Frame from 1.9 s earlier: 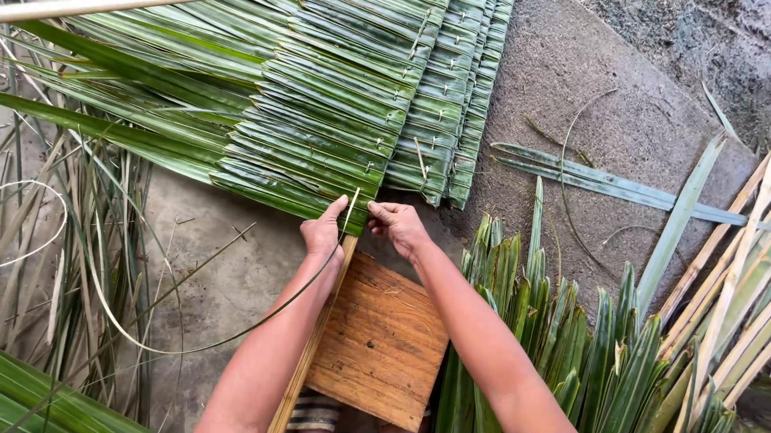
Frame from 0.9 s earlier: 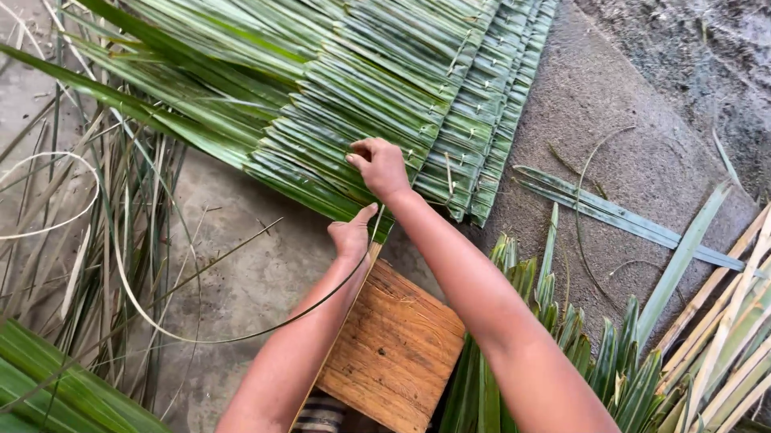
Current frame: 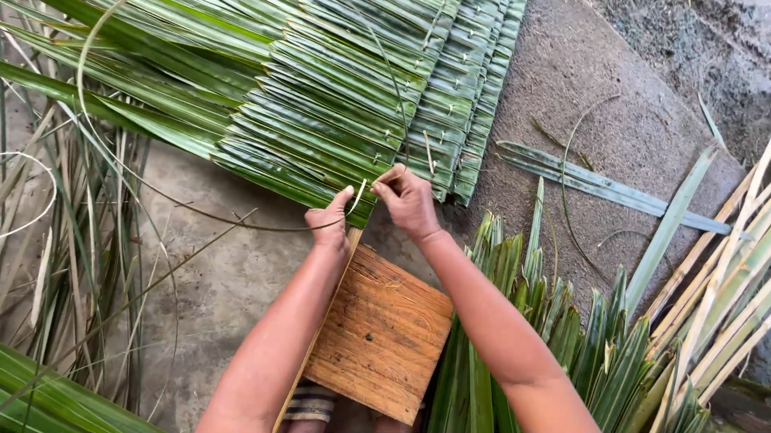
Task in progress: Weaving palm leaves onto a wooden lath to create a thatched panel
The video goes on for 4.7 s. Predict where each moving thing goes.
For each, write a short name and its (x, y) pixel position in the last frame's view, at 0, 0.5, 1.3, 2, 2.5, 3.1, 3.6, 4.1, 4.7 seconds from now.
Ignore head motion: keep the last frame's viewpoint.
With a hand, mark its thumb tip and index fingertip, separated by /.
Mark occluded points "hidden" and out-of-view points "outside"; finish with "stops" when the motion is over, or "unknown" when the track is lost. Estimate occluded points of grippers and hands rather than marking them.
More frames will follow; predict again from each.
thatched palm panel on a wooden lath: (325, 102) (325, 97) (323, 95) (334, 93) (336, 92) (334, 92) (340, 95) stops
long thin stitching strip: (205, 214) (222, 297) (187, 341) (183, 273) (155, 271) (163, 268) (168, 293) (162, 311) (172, 301)
left hand: (354, 186)/(338, 198) (353, 183)/(339, 192) (350, 183)/(340, 191) (359, 168)/(341, 181) (361, 170)/(338, 184) (357, 173)/(335, 189) (362, 175)/(343, 186) (360, 175)/(343, 186) (357, 181)/(343, 189)
right hand: (374, 184)/(374, 181) (365, 184)/(369, 188) (357, 188)/(364, 186) (357, 191)/(361, 179) (367, 213)/(365, 211) (363, 200)/(370, 201) (366, 203)/(371, 203) (359, 200)/(359, 203) (373, 217)/(372, 220)

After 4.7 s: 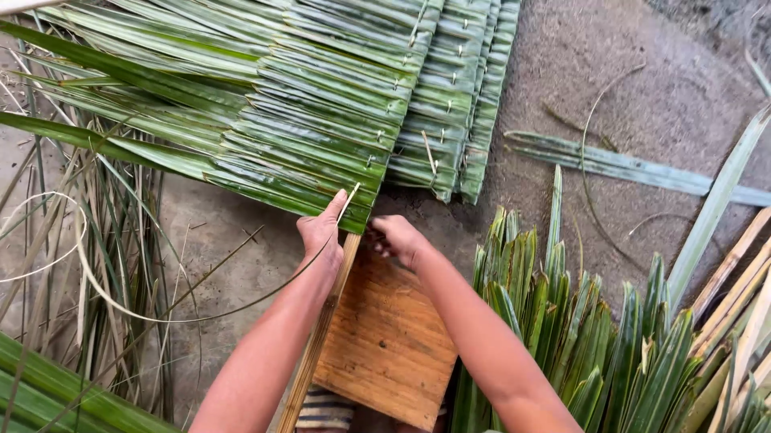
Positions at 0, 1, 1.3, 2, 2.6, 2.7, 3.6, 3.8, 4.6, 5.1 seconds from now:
thatched palm panel on a wooden lath: (319, 111) (287, 99) (289, 86) (288, 84) (291, 84) (294, 85) (286, 83) (297, 81) (356, 67) (369, 67)
long thin stitching strip: (187, 320) (368, 337) (328, 304) (394, 229) (399, 247) (399, 246) (362, 191) (349, 203) (348, 151) (369, 185)
left hand: (347, 189)/(335, 198) (354, 198)/(350, 212) (360, 200)/(348, 209) (339, 184)/(329, 196) (333, 185)/(327, 195) (333, 185)/(327, 196) (354, 190)/(343, 207) (351, 190)/(342, 202) (364, 210)/(353, 188) (338, 213)/(340, 215)
right hand: (370, 221)/(371, 225) (544, 346)/(545, 378) outside (311, 167)/(305, 162) (317, 178)/(314, 174) (317, 179)/(315, 175) (415, 171)/(408, 169) (353, 224)/(350, 216) (324, 226)/(351, 207) (296, 225)/(315, 242)

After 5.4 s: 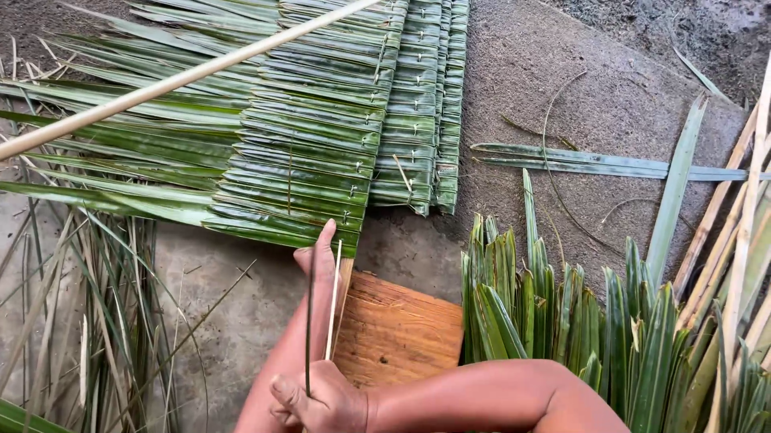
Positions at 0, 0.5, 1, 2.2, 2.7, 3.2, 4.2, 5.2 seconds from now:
thatched palm panel on a wooden lath: (301, 126) (302, 126) (320, 98) (324, 105) stops
long thin stitching strip: (333, 307) (328, 309) (286, 326) stops
small bunch of long green palm leaves: hidden hidden hidden (533, 416) (523, 409) (511, 323) (522, 351) (518, 345)
left hand: (327, 224)/(320, 237) (321, 227)/(322, 243) (315, 250)/(349, 266) (163, 241)/(177, 255) (519, 339)/(522, 326) (492, 321)/(478, 289) (483, 282)/(470, 260) (456, 305)/(429, 281)
right hand: (275, 381)/(293, 423) (267, 407)/(291, 430) (403, 339)/(397, 327) (500, 408)/(498, 395) (454, 381)/(480, 359) (505, 342)/(515, 341) (546, 322)/(546, 320) (540, 329)/(538, 323)

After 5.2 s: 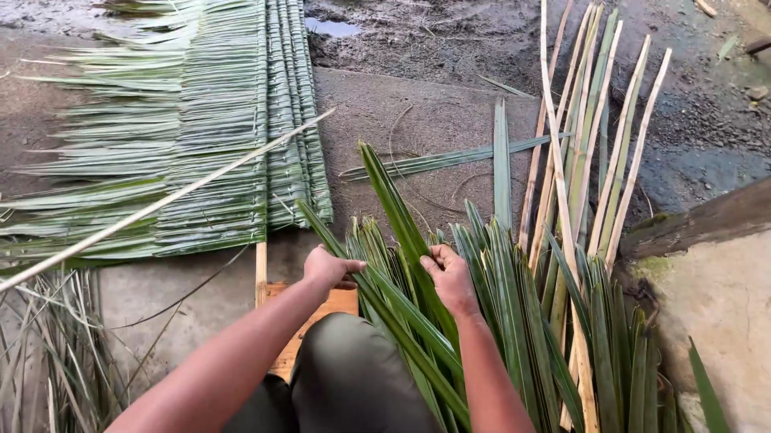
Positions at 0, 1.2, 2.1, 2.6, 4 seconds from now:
small bunch of long green palm leaves: (416, 283) (391, 277) (387, 272) (390, 256) (300, 267)
left hand: (361, 270)/(339, 262) (376, 253)/(372, 241) (373, 250)/(368, 242) (380, 231)/(371, 221) (228, 272)/(223, 280)
right hand: (421, 261)/(420, 258) (402, 274)/(400, 273) (394, 272)/(393, 270) (395, 264)/(398, 256) (294, 268)/(292, 263)

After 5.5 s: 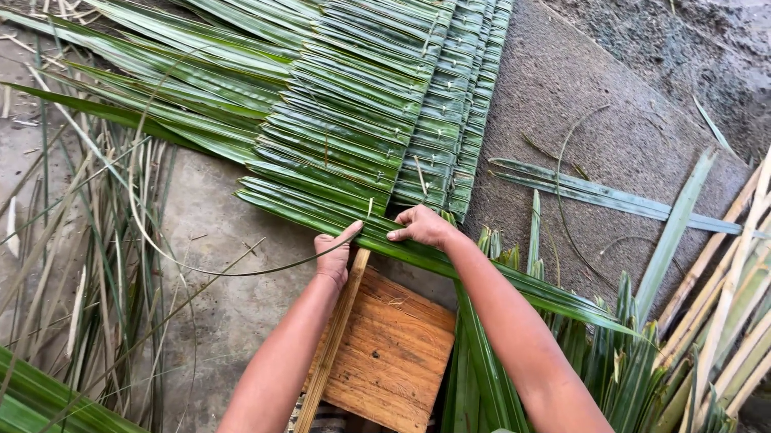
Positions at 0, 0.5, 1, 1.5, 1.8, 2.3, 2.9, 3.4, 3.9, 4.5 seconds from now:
small bunch of long green palm leaves: (392, 241) (391, 242) (392, 240) (388, 238) (389, 239) (380, 238) (316, 217) (270, 203) (259, 211) (260, 209)
left hand: (363, 225)/(353, 225) (366, 227)/(355, 227) (365, 226)/(356, 228) (363, 226)/(352, 231) (361, 227)/(351, 232) (362, 223)/(347, 235) (290, 199)/(277, 208) (354, 201)/(345, 217) (356, 205)/(343, 223) (357, 203)/(342, 217)
right hand: (390, 239)/(392, 234) (391, 239)/(394, 237) (395, 239)/(397, 232) (391, 246)/(395, 234) (374, 234)/(385, 233) (371, 216)/(374, 220) (371, 219)/(372, 218) (368, 216)/(370, 214) (368, 214)/(371, 211) (369, 207)/(371, 208)

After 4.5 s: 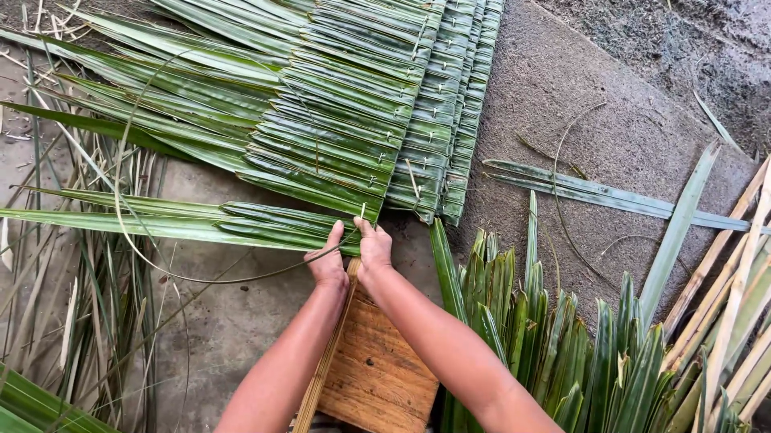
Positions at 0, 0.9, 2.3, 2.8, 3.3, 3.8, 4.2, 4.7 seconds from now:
thatched palm panel on a wooden lath: (331, 106) (329, 110) (330, 110) (360, 98) (325, 125) (297, 137) (291, 151) (299, 152)
long thin stitching strip: (205, 281) (205, 281) (205, 281) (205, 281) (205, 281) (205, 281) (205, 281) (211, 220)
small bunch of long green palm leaves: (247, 225) (246, 230) (258, 217) (268, 234) (258, 229) (239, 195) stops
left hand: (345, 216)/(331, 230) (340, 213)/(330, 228) (347, 213)/(340, 236) (349, 243)/(347, 249) (350, 221)/(328, 239) (337, 191)/(320, 198) (333, 179)/(314, 193) (340, 186)/(323, 190)
right hand: (359, 219)/(361, 220) (368, 251)/(366, 252) (379, 252)/(380, 244) (386, 235)/(379, 244) (366, 231)/(375, 234) (346, 199)/(355, 193) (348, 193)/(354, 189) (341, 186)/(349, 191)

